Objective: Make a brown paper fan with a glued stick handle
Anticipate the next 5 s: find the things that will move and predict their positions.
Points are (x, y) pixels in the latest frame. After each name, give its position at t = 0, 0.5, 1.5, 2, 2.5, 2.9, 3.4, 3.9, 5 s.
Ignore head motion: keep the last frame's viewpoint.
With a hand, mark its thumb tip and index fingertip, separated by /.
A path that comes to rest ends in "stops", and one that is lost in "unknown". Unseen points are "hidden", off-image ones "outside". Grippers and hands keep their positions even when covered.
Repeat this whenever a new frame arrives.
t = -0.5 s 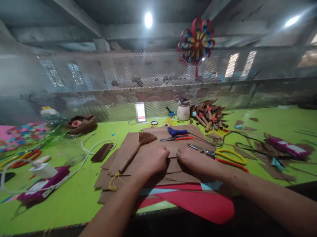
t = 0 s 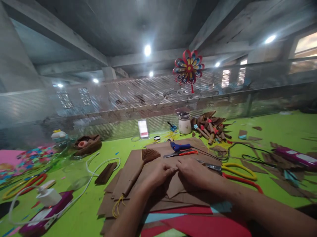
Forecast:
small pleated brown paper sheet: (176, 182) (181, 175) (184, 176) (184, 172) (183, 162) (177, 167) (183, 181) (179, 178) (179, 173)
left hand: (177, 170)/(169, 176) (176, 166)/(179, 171) (178, 166)/(175, 173) (178, 166)/(173, 172) (173, 162)/(172, 166) (180, 171)/(185, 173) (176, 165)/(177, 168) (174, 170)/(174, 174) (176, 174)/(173, 178)
right hand: (183, 169)/(180, 171) (181, 160)/(182, 164) (182, 163)/(183, 166) (185, 156)/(188, 160) (187, 147)/(185, 149) (184, 164)/(182, 166) (181, 171)/(184, 176) (184, 171)/(184, 174) (187, 174)/(189, 178)

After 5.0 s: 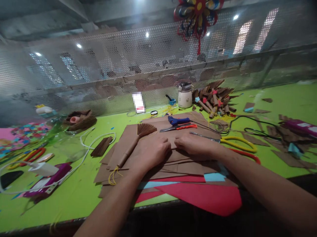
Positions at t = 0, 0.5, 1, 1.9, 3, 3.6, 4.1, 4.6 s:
small pleated brown paper sheet: (173, 147) (173, 147) (171, 152) (174, 151) (178, 155) (178, 149) stops
left hand: (169, 148)/(167, 151) (168, 150)/(164, 152) (167, 141)/(165, 150) (171, 143)/(168, 150) (175, 145)/(175, 150) (170, 142)/(166, 153) (173, 145)/(177, 143) (170, 141)/(168, 150)
right hand: (182, 148)/(183, 151) (184, 147)/(183, 149) (181, 143)/(180, 145) (185, 137)/(176, 137) (178, 142)/(183, 145) (180, 140)/(184, 143) (182, 136)/(186, 139) (181, 136)/(186, 139)

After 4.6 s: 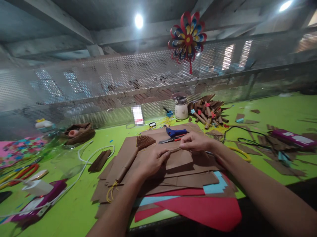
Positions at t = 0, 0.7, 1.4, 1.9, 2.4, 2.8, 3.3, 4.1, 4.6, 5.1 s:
small pleated brown paper sheet: (179, 158) (176, 158) (169, 157) (173, 167) (170, 164) (170, 163) (169, 162) (172, 159) (171, 161) (168, 163)
left hand: (170, 153)/(168, 163) (168, 153)/(163, 161) (172, 158)/(176, 163) (165, 147)/(167, 152) (168, 158)/(166, 165) (166, 160)/(169, 162) (166, 160)/(169, 162) (164, 161)/(165, 162) (167, 155)/(164, 163) (169, 154)/(172, 157)
right hand: (180, 148)/(185, 150) (180, 148)/(185, 151) (177, 156)/(174, 158) (176, 160)/(178, 163) (173, 158)/(173, 160) (174, 159)/(173, 161) (175, 158)/(173, 161) (180, 158)/(181, 161) (178, 155)/(178, 157) (177, 147)/(177, 150)

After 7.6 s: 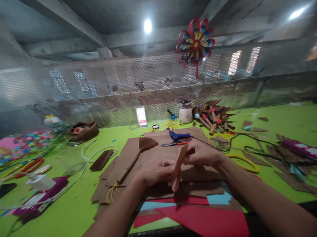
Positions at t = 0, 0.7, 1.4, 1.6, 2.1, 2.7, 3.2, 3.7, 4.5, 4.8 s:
small pleated brown paper sheet: (179, 164) (175, 170) (173, 166) (173, 166) (175, 165) (175, 168) (172, 169) (174, 170) (178, 164) (179, 163)
left hand: (180, 169)/(181, 180) (172, 164)/(174, 168) (168, 165)/(169, 167) (166, 165)/(167, 169) (168, 166)/(166, 169) (171, 161)/(168, 169) (175, 162)/(171, 168) (176, 162)/(175, 165) (177, 162)/(173, 168) (177, 161)/(172, 169)

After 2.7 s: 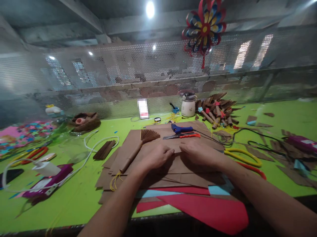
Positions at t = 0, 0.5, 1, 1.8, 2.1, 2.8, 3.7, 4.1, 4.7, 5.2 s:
small pleated brown paper sheet: (176, 159) (174, 160) (176, 161) (180, 156) (181, 155) (180, 158) (181, 154) (182, 152) (180, 147) (178, 154)
left hand: (173, 152)/(169, 160) (177, 154)/(173, 159) (178, 153)/(176, 156) (179, 153)/(174, 159) (179, 152)/(174, 160) (179, 152)/(174, 162) (177, 149)/(171, 157) (177, 149)/(170, 156) (179, 153)/(182, 153) (171, 139)/(174, 140)
right hand: (186, 152)/(185, 154) (182, 146)/(182, 148) (179, 148)/(179, 150) (183, 144)/(187, 148) (183, 144)/(185, 148) (182, 148)/(185, 153) (183, 145)/(187, 148) (185, 143)/(191, 147) (186, 149)/(180, 148) (180, 152)/(185, 157)

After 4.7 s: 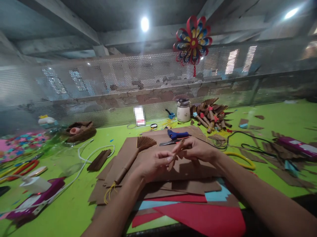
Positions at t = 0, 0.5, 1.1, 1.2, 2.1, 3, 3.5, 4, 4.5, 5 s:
small pleated brown paper sheet: (175, 154) (174, 162) (173, 168) (172, 168) (173, 166) (173, 168) (176, 166) (172, 165) (176, 164) (179, 162)
left hand: (174, 160)/(178, 160) (166, 146)/(170, 148) (167, 166)/(169, 167) (167, 166)/(168, 167) (168, 165)/(164, 169) (167, 167)/(168, 170) (170, 164)/(168, 170) (173, 161)/(167, 168) (172, 160)/(174, 164) (174, 157)/(178, 158)
right hand: (181, 157)/(176, 156) (176, 159)/(181, 164) (178, 166)/(176, 168) (178, 165)/(175, 168) (181, 166)/(183, 169) (177, 174)/(176, 170) (185, 163)/(184, 165) (180, 154)/(176, 153) (178, 157)/(179, 160) (177, 154)/(178, 157)

